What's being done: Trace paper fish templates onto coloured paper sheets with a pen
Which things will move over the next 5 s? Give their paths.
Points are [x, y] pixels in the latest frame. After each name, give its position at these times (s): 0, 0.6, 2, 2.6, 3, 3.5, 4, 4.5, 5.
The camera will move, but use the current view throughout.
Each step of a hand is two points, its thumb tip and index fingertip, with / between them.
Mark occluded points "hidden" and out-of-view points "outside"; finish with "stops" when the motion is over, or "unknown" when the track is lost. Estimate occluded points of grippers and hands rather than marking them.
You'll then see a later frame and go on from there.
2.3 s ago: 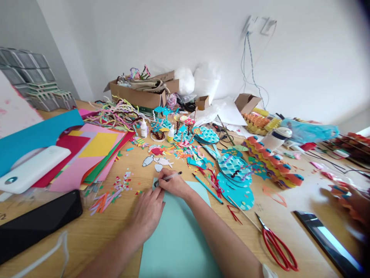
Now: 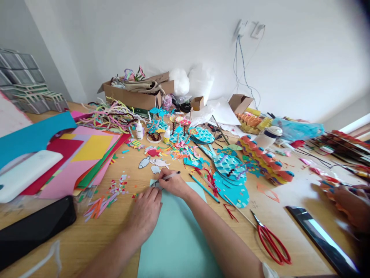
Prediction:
pen with black tip: [169, 176] [169, 176] [170, 175] [172, 176] [173, 180] [174, 181] [177, 183] stops
right hand: [161, 182]/[161, 182] [160, 182]/[159, 182] [163, 181]/[162, 181] [165, 182]/[164, 182] [166, 184]/[164, 185] [167, 183]/[165, 185] [169, 186]/[167, 187] stops

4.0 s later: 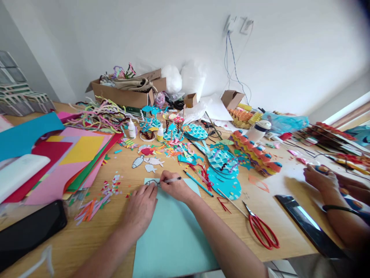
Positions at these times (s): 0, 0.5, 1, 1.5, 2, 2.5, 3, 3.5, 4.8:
pen with black tip: [171, 180] [171, 181] [172, 180] [173, 179] [174, 179] [174, 182] [173, 185] stops

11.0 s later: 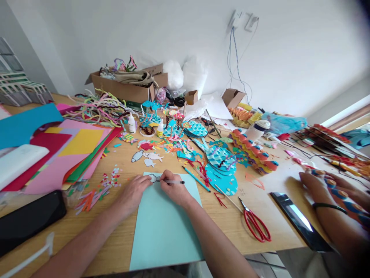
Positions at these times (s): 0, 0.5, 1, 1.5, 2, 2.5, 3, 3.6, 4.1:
pen with black tip: [172, 181] [170, 182] [169, 182] [167, 170] [165, 170] [165, 171] stops
right hand: [164, 182]/[160, 182] [161, 184]/[159, 184] [161, 184]/[157, 185] [158, 179]/[157, 180] [157, 179]/[156, 180] [155, 180]/[155, 181] stops

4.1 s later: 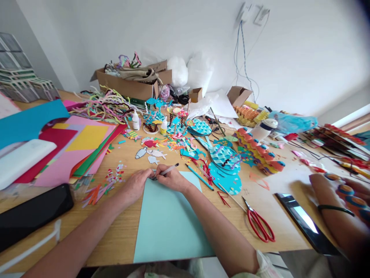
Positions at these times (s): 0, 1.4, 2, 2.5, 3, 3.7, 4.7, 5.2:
pen with black tip: [167, 170] [177, 180] [177, 180] [178, 181] [184, 178] [188, 175] [181, 184] [182, 183]
small light blue paper fish template: [153, 175] [155, 175] [157, 176] [158, 176] [164, 167] [172, 157] stops
left hand: [146, 179]/[153, 180] [152, 178]/[159, 173] [152, 178]/[158, 175] [152, 176]/[157, 177] [157, 149]/[162, 145] [165, 169]/[168, 174] [161, 197]/[170, 196] [168, 199]/[174, 187]
right hand: [158, 178]/[158, 179] [170, 180]/[166, 172] [170, 181]/[166, 171] [170, 181]/[167, 171] [176, 170]/[173, 166] [182, 169]/[178, 164] [174, 180]/[170, 171] [174, 181]/[171, 172]

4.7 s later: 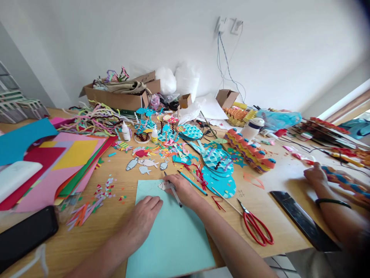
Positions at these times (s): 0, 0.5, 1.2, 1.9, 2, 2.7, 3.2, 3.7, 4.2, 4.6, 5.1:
pen with black tip: [174, 192] [175, 192] [194, 193] [180, 194] [180, 194] [179, 194] [176, 176] [172, 176] stops
left hand: [153, 209]/[163, 206] [161, 210]/[167, 197] [164, 207]/[167, 193] stops
right hand: [166, 190]/[162, 180] [166, 190]/[163, 181] [185, 183]/[183, 179] [175, 185]/[169, 183] [174, 185]/[169, 183] [174, 184]/[168, 182] [168, 179]/[165, 179] [164, 185]/[163, 184] stops

